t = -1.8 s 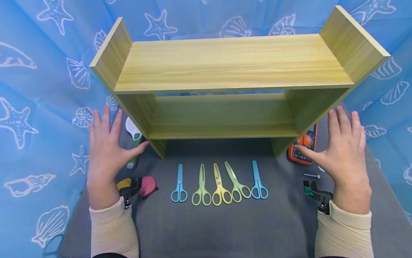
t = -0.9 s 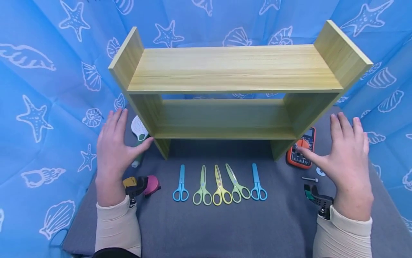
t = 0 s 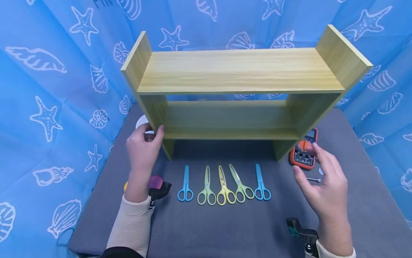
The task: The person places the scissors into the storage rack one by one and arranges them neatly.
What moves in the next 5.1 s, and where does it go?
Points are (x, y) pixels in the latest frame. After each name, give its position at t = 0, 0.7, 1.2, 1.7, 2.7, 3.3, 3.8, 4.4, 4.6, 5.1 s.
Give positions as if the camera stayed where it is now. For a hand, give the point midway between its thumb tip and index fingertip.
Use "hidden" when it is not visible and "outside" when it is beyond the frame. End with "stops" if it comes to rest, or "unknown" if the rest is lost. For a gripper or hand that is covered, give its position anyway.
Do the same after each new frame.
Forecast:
blue scissors with blade cover: (261, 184) (261, 184) (261, 184) (267, 180) (310, 146) (255, 91) (204, 40) (156, 64) (152, 71) (153, 70)
right hand: (307, 155) (274, 181) (273, 193) (280, 191) (332, 161) unknown

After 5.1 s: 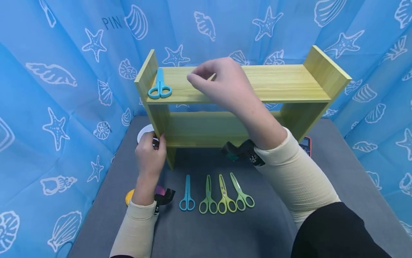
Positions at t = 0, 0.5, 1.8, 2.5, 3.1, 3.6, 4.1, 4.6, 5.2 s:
light green scissors: (241, 193) (241, 193) (241, 193) (241, 193) (246, 191) (259, 180) (281, 163) (302, 127) (264, 61)
right hand: (193, 78) (233, 106) (253, 185) (253, 197) (259, 197) (273, 188) (296, 173) (320, 137) (281, 71)

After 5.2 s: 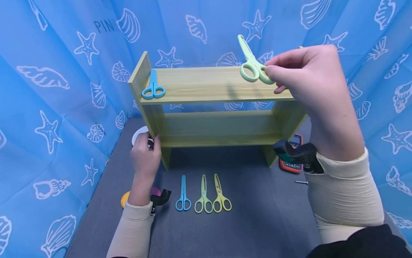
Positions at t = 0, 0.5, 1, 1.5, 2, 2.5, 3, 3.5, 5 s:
light green scissors: (252, 61) (204, 57) (180, 80) (177, 83) stops
yellow scissors: (220, 195) (220, 195) (220, 195) (220, 195) (220, 195) (220, 195) (220, 195) (220, 195) (229, 190)
right hand: (269, 70) (220, 63) (196, 85) (195, 76) (224, 84) (251, 114) (255, 151) (241, 183) (243, 198)

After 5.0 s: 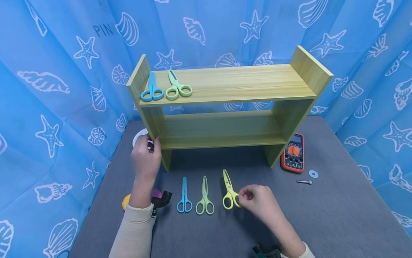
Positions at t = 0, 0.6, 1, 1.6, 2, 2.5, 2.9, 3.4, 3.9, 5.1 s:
yellow scissors: (230, 191) (246, 179) (258, 165) (267, 116) (248, 77) (207, 71) (203, 82) stops
right hand: (244, 199) (262, 187) (275, 175) (287, 129) (268, 86) (226, 78) (221, 88) (233, 80) (260, 113) (234, 192)

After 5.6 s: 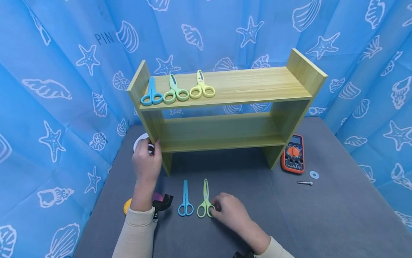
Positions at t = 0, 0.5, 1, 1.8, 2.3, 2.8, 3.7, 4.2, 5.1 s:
light green scissors: (206, 201) (211, 202) (232, 194) (286, 150) (271, 77) (229, 79) (228, 85) stops
right hand: (216, 208) (225, 208) (247, 201) (303, 160) (290, 85) (246, 82) (274, 92) (280, 133) (235, 181)

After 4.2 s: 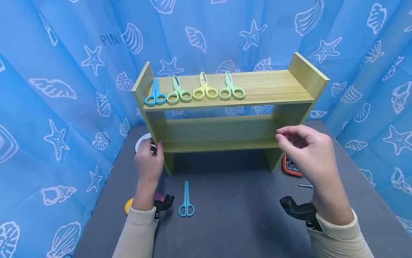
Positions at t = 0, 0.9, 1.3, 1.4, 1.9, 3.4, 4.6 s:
blue scissors with blade cover: (187, 200) (187, 200) (187, 200) (187, 200) (187, 201) (243, 190) (255, 80)
right hand: (282, 135) (237, 182) (212, 196) (206, 198) (197, 211) (258, 199) (273, 84)

